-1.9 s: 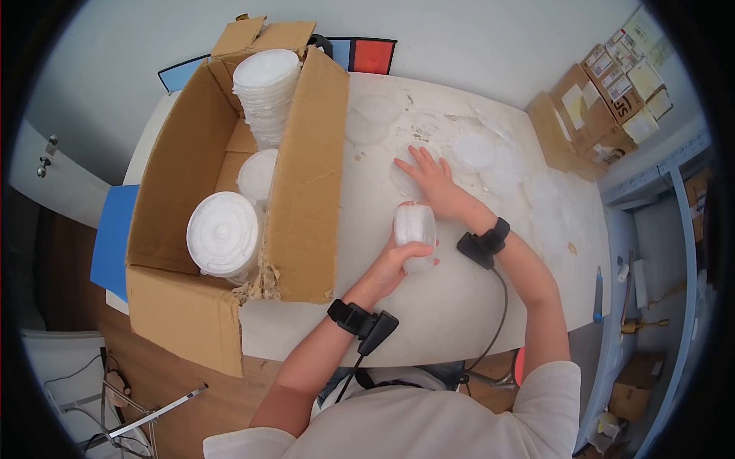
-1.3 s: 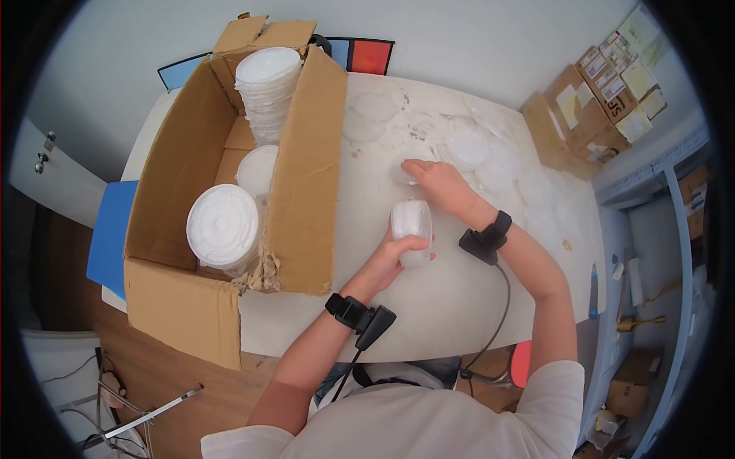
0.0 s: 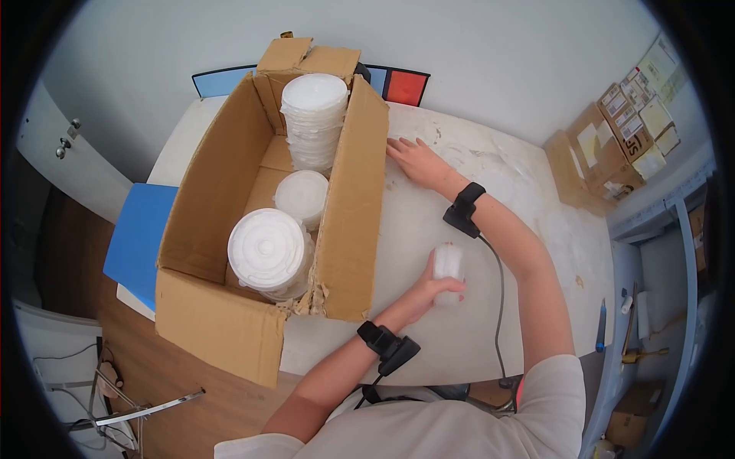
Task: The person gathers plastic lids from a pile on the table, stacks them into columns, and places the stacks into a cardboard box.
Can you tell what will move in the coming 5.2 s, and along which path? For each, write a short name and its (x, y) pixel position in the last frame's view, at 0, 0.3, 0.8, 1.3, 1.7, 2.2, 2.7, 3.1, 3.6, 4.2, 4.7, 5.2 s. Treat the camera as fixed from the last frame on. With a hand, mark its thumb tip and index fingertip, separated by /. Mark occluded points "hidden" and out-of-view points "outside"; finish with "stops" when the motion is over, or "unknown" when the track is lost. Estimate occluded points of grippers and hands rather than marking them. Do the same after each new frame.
stack of translucent plastic lids: (448, 273) (448, 273) (428, 258) (449, 269) (456, 283) (458, 285) (446, 281) (438, 274) (428, 264) (452, 273) (452, 281) (460, 291)
small bunch of clear plastic lids: (397, 158) (397, 168) (480, 183) (484, 260) (486, 260) (491, 260) (475, 271) (471, 274) (458, 269) (463, 267) (460, 277) (459, 289)
left hand: (460, 284)/(452, 250) (459, 284)/(452, 251) (439, 260)/(446, 241) (452, 285)/(451, 236) (447, 290)/(461, 247) (442, 291)/(467, 249) (444, 280)/(452, 270) (438, 272)/(446, 259) (430, 255)/(435, 245) (455, 272)/(456, 252) (454, 287)/(456, 253) (443, 287)/(470, 257)
right hand: (402, 159)/(383, 136) (392, 178)/(385, 150) (490, 195)/(482, 166) (488, 266)/(491, 239) (488, 262)/(493, 238) (499, 245)/(498, 233) (474, 277)/(486, 241) (473, 290)/(476, 250) (448, 290)/(452, 251) (451, 287)/(471, 233) (442, 309)/(473, 250) (474, 280)/(460, 252)

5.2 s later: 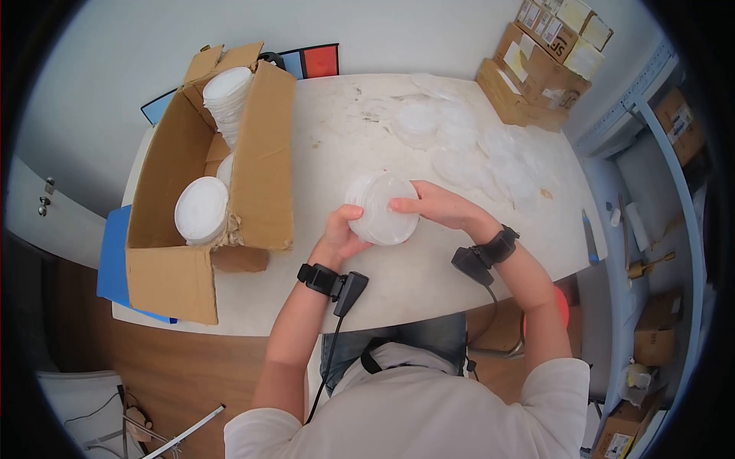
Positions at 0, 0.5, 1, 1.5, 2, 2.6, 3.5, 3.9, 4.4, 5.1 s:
stack of translucent plastic lids: (382, 209) (192, 122) (228, 163) (220, 155) stops
clear round plastic lid: hidden hidden hidden hidden hidden (406, 89) (438, 67) (414, 107) hidden hidden
left hand: (359, 207)/(390, 178) (360, 182)/(384, 180) (362, 183)/(384, 180) (360, 183)/(381, 178) (361, 184)/(382, 179) (359, 184)/(379, 177) (410, 133)/(405, 130) (416, 83)/(401, 76) (441, 175)/(412, 140) (494, 212)/(483, 170)
right hand: (393, 195)/(384, 179) (188, 117)/(187, 91) (218, 170)/(208, 172) (214, 99)/(206, 94) (360, 121)/(367, 90) (395, 79)/(393, 72) (433, 53)/(437, 63) (404, 107)/(403, 112) (524, 115)/(528, 109) (507, 154)/(520, 144)

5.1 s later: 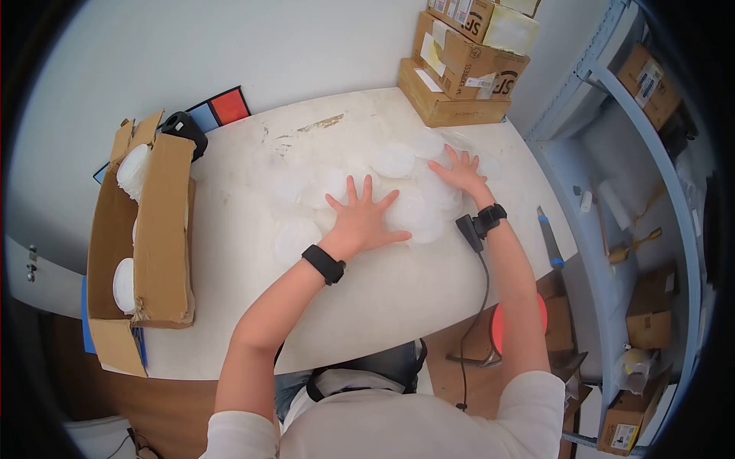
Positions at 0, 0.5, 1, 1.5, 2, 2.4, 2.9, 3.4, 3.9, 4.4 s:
stack of translucent plastic lids: hidden hidden (258, 261) (250, 248) (255, 253) (248, 238) (266, 250) (278, 277) stops
bunch of large clear plastic lids: hidden hidden (380, 206) (403, 206) (329, 242) (335, 246) (312, 244) (290, 266) (291, 268) (315, 249)
left hand: (405, 240)/(391, 193) (306, 255)/(296, 214) (276, 283)/(240, 235) (261, 259)/(251, 222) (235, 250)/(276, 224) (276, 251)/(241, 209) (305, 275)/(252, 211) (257, 261)/(296, 244) (248, 262)/(298, 242) (255, 263)/(303, 246)
right hand: (427, 165)/(448, 147) (355, 172)/(373, 150) (381, 311)/(366, 249) (400, 224)/(403, 202) (335, 239)/(337, 220) (345, 238)/(351, 233) (328, 233)/(320, 227) (302, 259)/(299, 244) (301, 259)/(303, 242) (325, 235)/(327, 227)

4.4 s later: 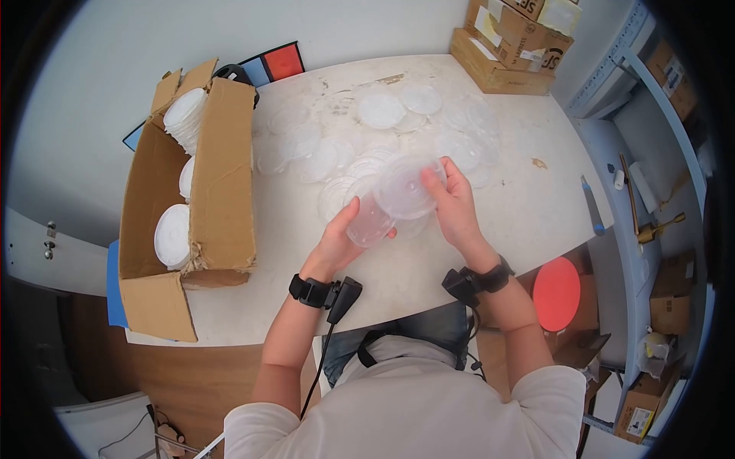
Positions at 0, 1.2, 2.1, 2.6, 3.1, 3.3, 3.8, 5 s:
stack of translucent plastic lids: (370, 218) (341, 185) (301, 185) (287, 203) (308, 200) (306, 198) (322, 201) (319, 203)
bunch of large clear plastic lids: (409, 187) (400, 212) hidden hidden hidden hidden hidden hidden
few nested translucent lids: hidden hidden (422, 173) (345, 183) (318, 197) (323, 191) (329, 200) hidden
left hand: (352, 196)/(393, 185) (337, 181)/(341, 148) (285, 173)/(294, 151) (296, 184)/(283, 172) (280, 181)/(316, 159) (272, 182)/(310, 156) (296, 186)/(316, 158) (313, 207)/(316, 163)
right hand: (422, 172)/(419, 167) (397, 210)/(405, 168) (421, 197)/(422, 143) (354, 211)/(342, 153) (321, 229)/(316, 161) (328, 226)/(324, 158) (344, 229)/(335, 160) (379, 137)/(372, 92)

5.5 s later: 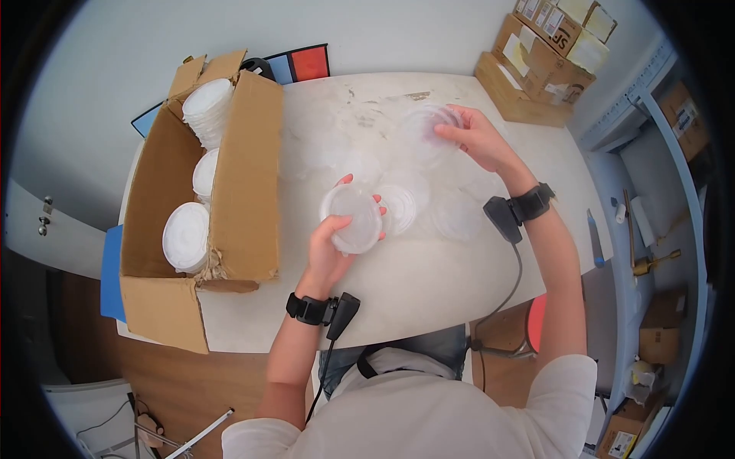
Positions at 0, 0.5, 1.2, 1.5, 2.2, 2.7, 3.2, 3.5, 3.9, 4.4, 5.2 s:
stack of translucent plastic lids: (351, 218) (377, 232) (380, 228) (378, 227) (377, 226) (367, 221) (391, 220) (374, 212) (402, 238) (387, 231) (338, 210)
thin stack of translucent lids: (431, 130) (389, 222) (387, 225) (380, 225) hidden hidden hidden hidden hidden hidden hidden
few nested white plastic lids: (457, 216) (457, 216) (457, 216) (457, 216) (471, 208) (482, 201) (434, 228) (452, 217) (409, 234) (395, 231) hidden
left hand: (347, 216)/(353, 177) (357, 223)/(378, 186) (366, 222)/(381, 189) (347, 209)/(377, 184) (374, 229)/(378, 187) (368, 220)/(365, 179) (376, 214)/(385, 180) (376, 230)/(367, 175) (387, 223)/(412, 201) (391, 232)/(401, 207) (329, 206)/(336, 180)
right hand: (433, 132)/(427, 116) (397, 209)/(404, 200) (400, 193)/(401, 200) (401, 197)/(406, 198) (399, 251)/(404, 187) (473, 216)/(470, 186) (424, 219)/(426, 204) (440, 205)/(448, 200) (397, 224)/(409, 200) (379, 265)/(383, 196) (430, 191)/(406, 163)

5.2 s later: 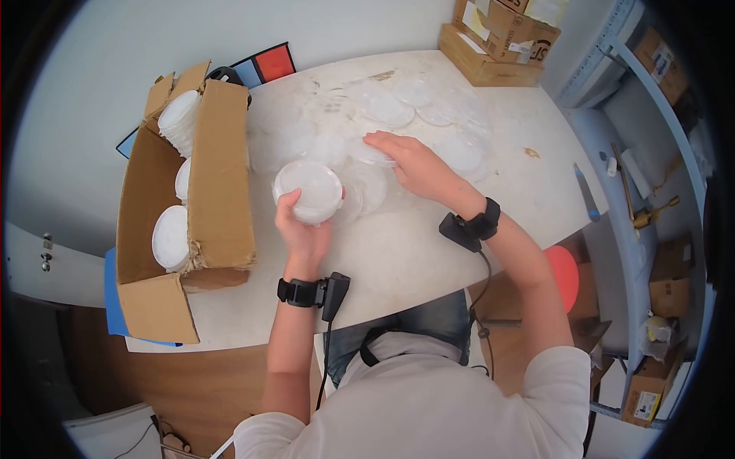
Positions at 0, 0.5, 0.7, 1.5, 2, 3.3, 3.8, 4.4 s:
stack of translucent plastic lids: (308, 192) (279, 196) (279, 198) (292, 200) (295, 200) (297, 200) (297, 200) (302, 192)
handful of round plastic lids: (372, 151) (333, 191) (336, 185) (377, 199) (373, 195) (384, 130) (370, 160) (401, 118)
left hand: (296, 188)/(303, 164) (269, 188)/(275, 174) (272, 186)/(276, 176) (284, 187)/(290, 181) (290, 186)/(296, 177) (290, 186)/(293, 177) (291, 185)/(297, 179) (302, 184)/(291, 170)
right hand: (398, 161)/(369, 137) (357, 200)/(326, 182) (344, 195)/(331, 177) (368, 192)/(370, 164) (371, 205)/(371, 181) (395, 141)/(384, 123) (380, 178)/(366, 149) (396, 139)/(392, 112)

